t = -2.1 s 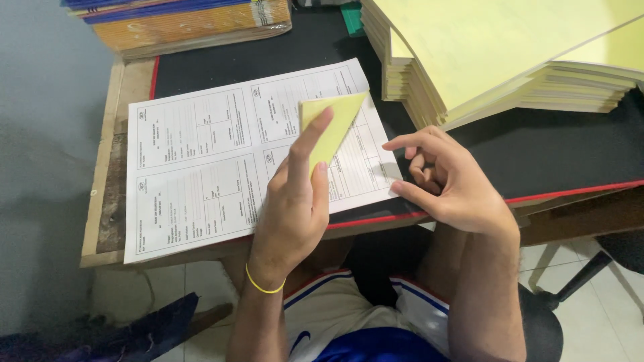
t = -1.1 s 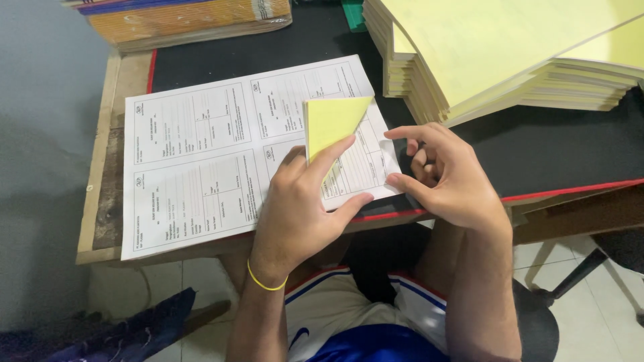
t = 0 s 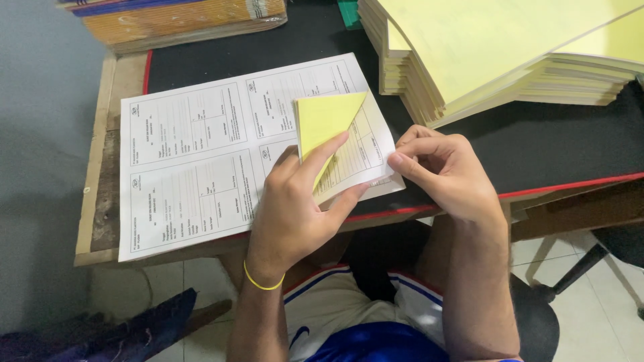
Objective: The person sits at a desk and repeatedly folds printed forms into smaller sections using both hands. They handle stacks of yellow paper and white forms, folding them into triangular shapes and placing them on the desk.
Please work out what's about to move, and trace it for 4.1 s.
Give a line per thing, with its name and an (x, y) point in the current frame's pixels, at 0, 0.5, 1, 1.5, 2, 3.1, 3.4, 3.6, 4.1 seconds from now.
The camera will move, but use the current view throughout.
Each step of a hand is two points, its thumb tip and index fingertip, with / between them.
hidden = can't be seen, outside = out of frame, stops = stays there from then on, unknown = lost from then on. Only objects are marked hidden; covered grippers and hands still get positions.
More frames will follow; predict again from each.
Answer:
left hand: (364, 187)/(343, 133) (330, 181)/(340, 132) (338, 170)/(338, 127) (330, 174)/(329, 122) (338, 185)/(327, 118) (322, 162)/(321, 119) (362, 196)/(329, 117) (343, 168)/(327, 115) (350, 185)/(324, 114)
right hand: (391, 159)/(388, 170) (397, 151)/(398, 174) (379, 180)/(385, 130) (390, 173)/(374, 143) (398, 169)/(393, 114) (383, 179)/(379, 136) (388, 169)/(394, 118) (380, 159)/(380, 138) (390, 164)/(390, 117)

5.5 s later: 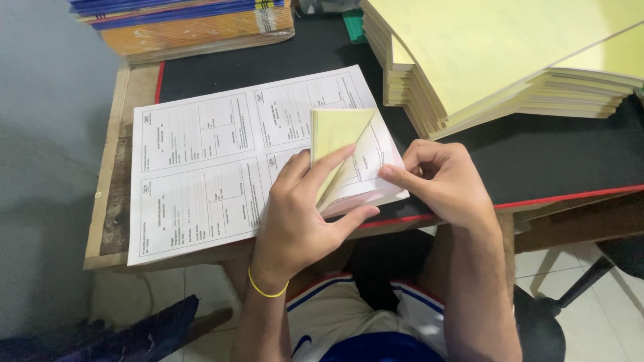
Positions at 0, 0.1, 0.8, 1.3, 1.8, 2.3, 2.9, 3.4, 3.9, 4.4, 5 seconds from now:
left hand: (376, 209)/(350, 149) (368, 201)/(349, 146) (318, 171)/(347, 129) (370, 203)/(347, 142) (345, 180)/(340, 140) (322, 194)/(333, 135) (369, 214)/(339, 135) (325, 168)/(326, 141) (357, 191)/(342, 138) (326, 172)/(330, 138) (326, 169)/(330, 137)
right hand: (382, 171)/(405, 186) (384, 170)/(409, 187) (390, 192)/(376, 152) (383, 177)/(387, 176) (384, 183)/(387, 143) (386, 186)/(386, 135) (392, 167)/(407, 187) (391, 191)/(383, 154) (382, 171)/(389, 143) (386, 186)/(377, 148) (376, 170)/(389, 143)

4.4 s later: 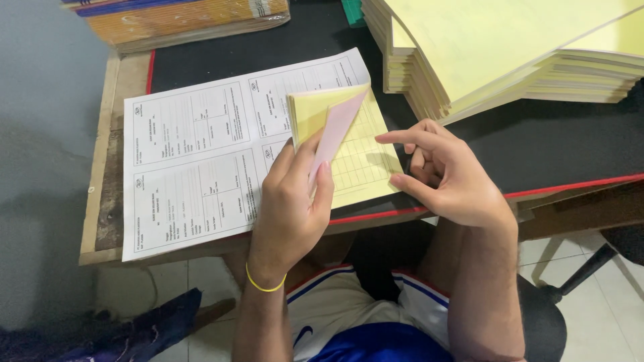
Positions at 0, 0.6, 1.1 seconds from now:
left hand: (323, 165)/(327, 129) (323, 162)/(327, 129) (341, 185)/(348, 129)
right hand: (386, 179)/(377, 138) (376, 162)/(390, 134) (407, 131)/(412, 172)

